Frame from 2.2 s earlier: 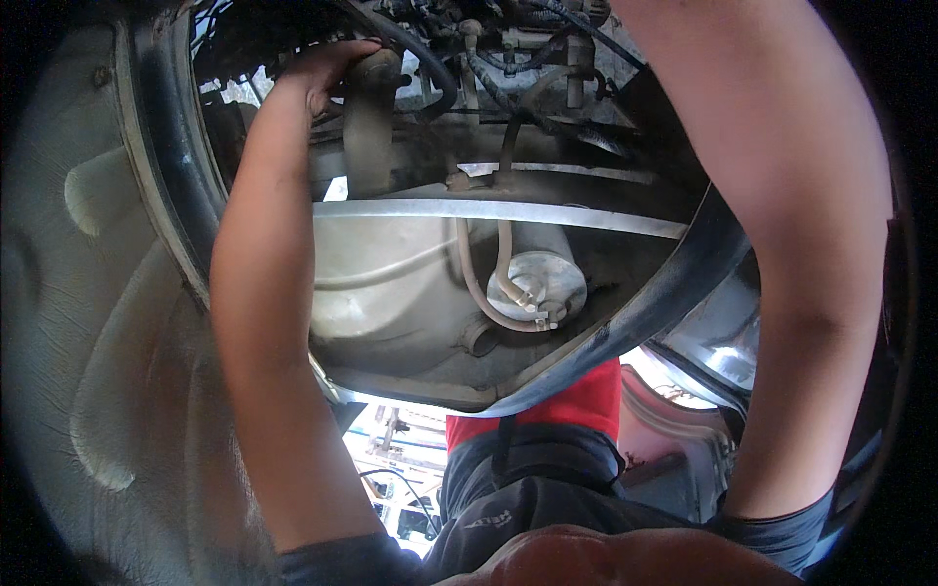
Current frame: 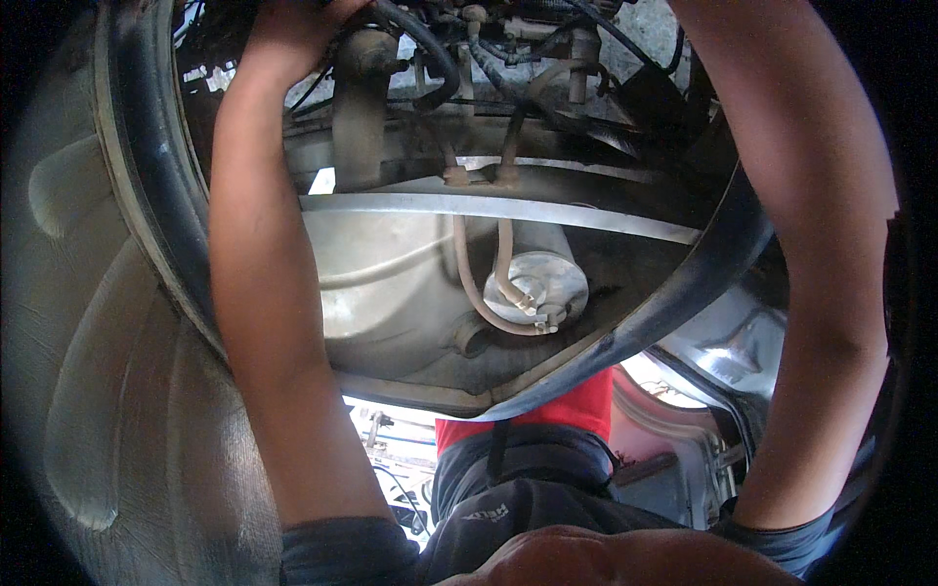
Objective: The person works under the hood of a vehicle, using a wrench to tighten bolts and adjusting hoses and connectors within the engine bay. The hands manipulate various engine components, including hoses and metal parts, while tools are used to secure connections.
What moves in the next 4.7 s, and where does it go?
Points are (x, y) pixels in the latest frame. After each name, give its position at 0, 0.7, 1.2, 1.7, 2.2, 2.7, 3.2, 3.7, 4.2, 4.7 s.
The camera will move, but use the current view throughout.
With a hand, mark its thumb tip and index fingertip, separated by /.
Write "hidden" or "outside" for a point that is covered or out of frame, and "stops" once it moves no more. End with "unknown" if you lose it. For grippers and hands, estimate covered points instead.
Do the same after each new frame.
black rubber hose: (416, 32) (415, 20) (405, 25) (406, 27) (409, 25) (408, 32) (414, 33) (407, 35) (412, 27) (389, 14)
black-handled screwdriver: hidden hidden hidden hidden hidden hidden hidden outside (662, 55) (822, 263)
left hand: outside/(362, 2) outside (372, 1)/outside (373, 0)/outside (380, 3)/outside (374, 8)/outside (371, 6)/outside (367, 11)/outside (388, 3)/outside (517, 133)/(513, 68)

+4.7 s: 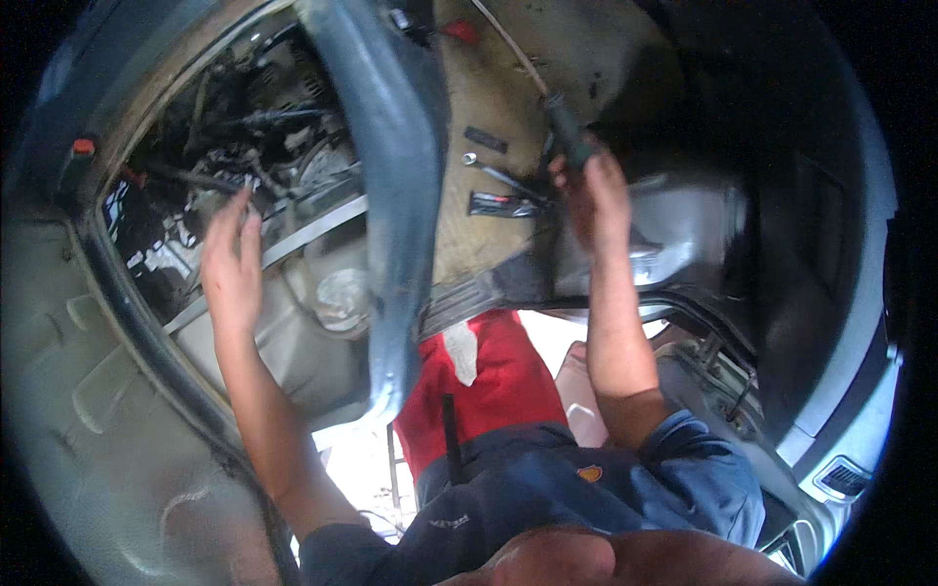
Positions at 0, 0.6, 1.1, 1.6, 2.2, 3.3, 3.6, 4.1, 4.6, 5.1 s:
black rubber hose: (210, 183) (210, 183) (210, 183) (210, 183) (210, 183) (199, 147) (207, 144) (208, 144) (215, 150) (228, 105)
black-handled screwdriver: (554, 108) (545, 92) stops
small metal hose clamp: hidden hidden hidden hidden hidden (260, 187) (220, 186) (214, 184) (216, 179) (224, 140)
left hand: (257, 218)/(247, 187) (508, 254)/(484, 220) (479, 311)/(462, 279) (285, 253)/(263, 224) (271, 233)/(265, 214) (181, 160)/(186, 132) (187, 150)/(186, 133) (185, 150)/(183, 135) (194, 153)/(197, 137) (210, 154)/(206, 123)
right hand: (593, 160)/(577, 135) (548, 172)/(548, 160) (519, 191)/(518, 168) (496, 160)/(495, 144) (580, 164)/(582, 158) (277, 199)/(251, 189) (231, 184)/(223, 176) (221, 198)/(217, 181) (226, 186)/(222, 170) (224, 147)/(226, 132)

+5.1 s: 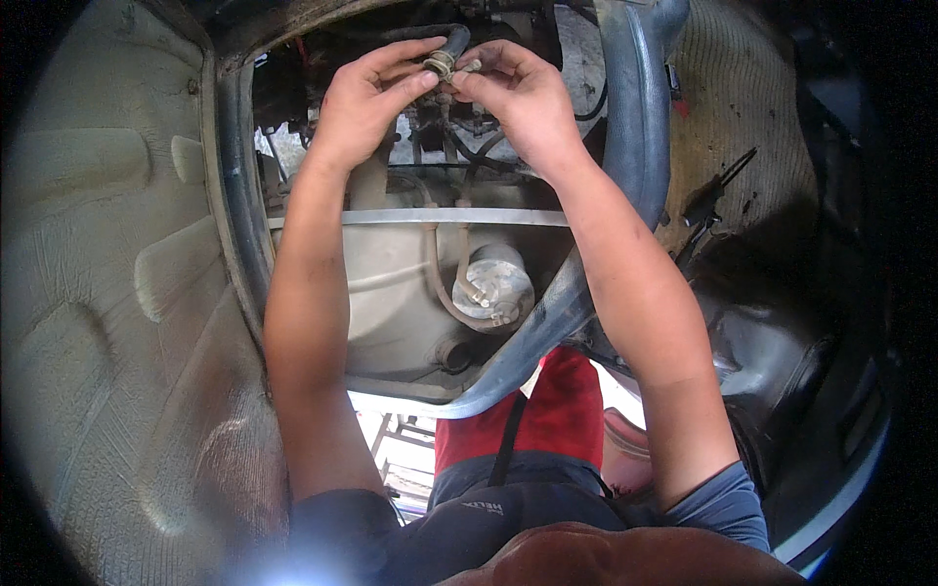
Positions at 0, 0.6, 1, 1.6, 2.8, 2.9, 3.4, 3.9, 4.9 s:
black rubber hose: (456, 38) (459, 48) (453, 44) (426, 61) (414, 76) (415, 78) (422, 77) (413, 81) (406, 96)
small metal hose clamp: (454, 72) (452, 76) (443, 71) (414, 105) (406, 129) (410, 134) hidden hidden hidden
left hand: (432, 77)/(436, 43) (431, 66)/(439, 44) (421, 60)/(435, 43) (403, 94)/(401, 82) (395, 112)/(406, 112) (397, 118)/(404, 109) (387, 149)/(381, 124) (391, 148)/(391, 130) (394, 155)/(378, 156)
right hand: (456, 80)/(460, 66) (465, 68)/(462, 32) (462, 36)/(461, 24) (428, 88)/(433, 62) (430, 122)/(425, 94) (437, 121)/(428, 92) (448, 120)/(435, 111) (434, 136)/(422, 126) (544, 81)/(552, 62)

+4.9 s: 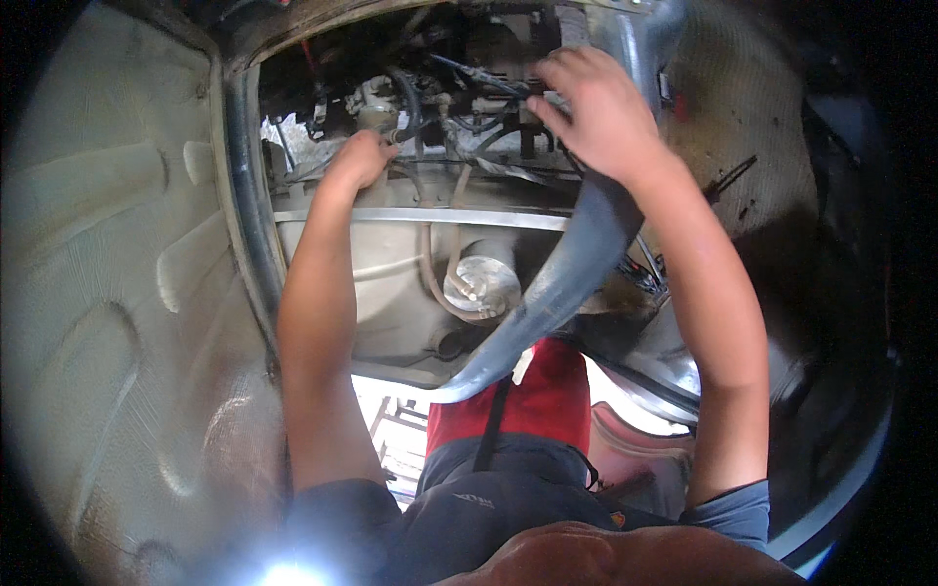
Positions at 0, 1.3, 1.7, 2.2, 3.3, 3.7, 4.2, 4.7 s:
left hand: (396, 150)/(380, 150) (397, 145)/(392, 123) (397, 148)/(399, 121) (392, 142)/(386, 124) (365, 126)/(349, 130) (363, 128)/(349, 127) (365, 129)/(352, 128) (372, 129)/(359, 129)
right hand: (532, 90)/(542, 71) (540, 94)/(555, 93) (542, 93)/(556, 93) (539, 94)/(552, 93) (527, 104)/(527, 101) (521, 99)/(518, 97) (527, 99)/(523, 98) (631, 108)/(634, 91)

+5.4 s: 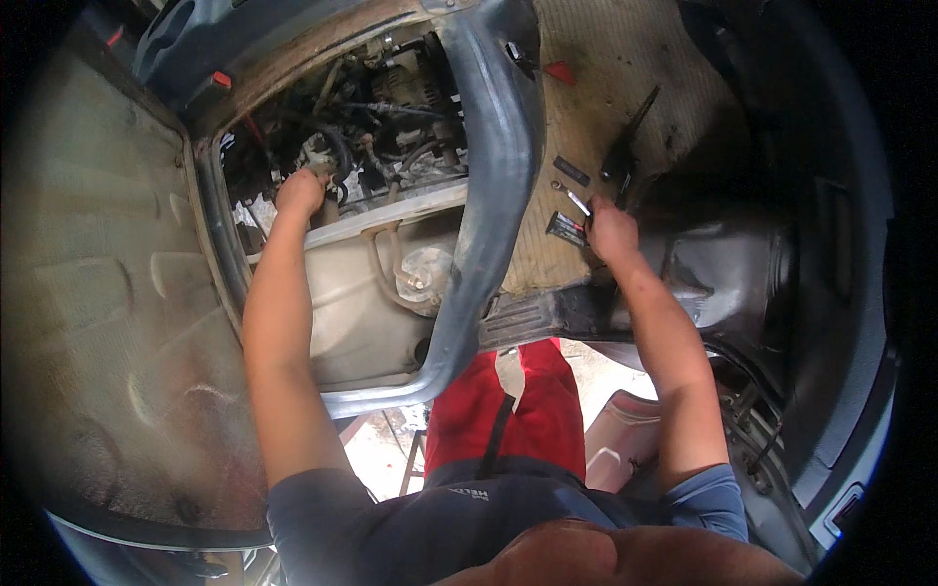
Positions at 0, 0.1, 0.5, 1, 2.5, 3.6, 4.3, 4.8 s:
silver socket wrench: (580, 205) (587, 204) (589, 194) (382, 97) hidden hidden hidden (375, 101)
left hand: (327, 176)/(311, 181) (327, 177)/(316, 181) (325, 170)/(310, 172) (345, 186)/(337, 175) (365, 194)/(351, 218) (366, 212)/(354, 221) stops
right hand: (593, 219)/(595, 208) (595, 218)/(597, 209) (618, 193)/(584, 184) (390, 105)/(395, 99) (405, 57)/(410, 59) (385, 75)/(391, 78) (378, 79)/(385, 81) (377, 81)/(382, 83)

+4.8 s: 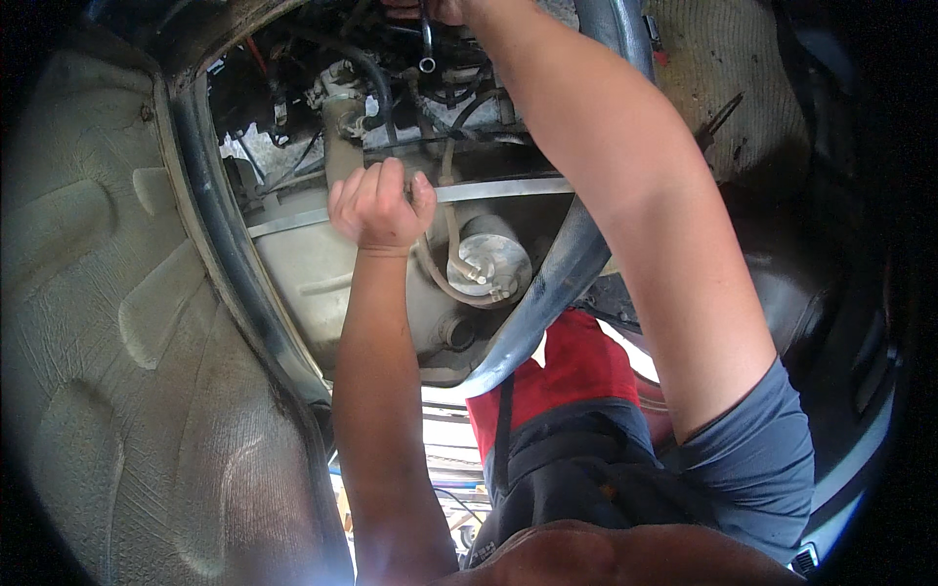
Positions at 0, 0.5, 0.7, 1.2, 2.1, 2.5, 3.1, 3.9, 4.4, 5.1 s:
silver socket wrench: (425, 26) hidden hidden hidden hidden (440, 22) hidden hidden (353, 21) (355, 27)
right hand: (427, 2)/(431, 4) outside/(432, 1) outside/(429, 1) outside outside outside outside outside outside outside

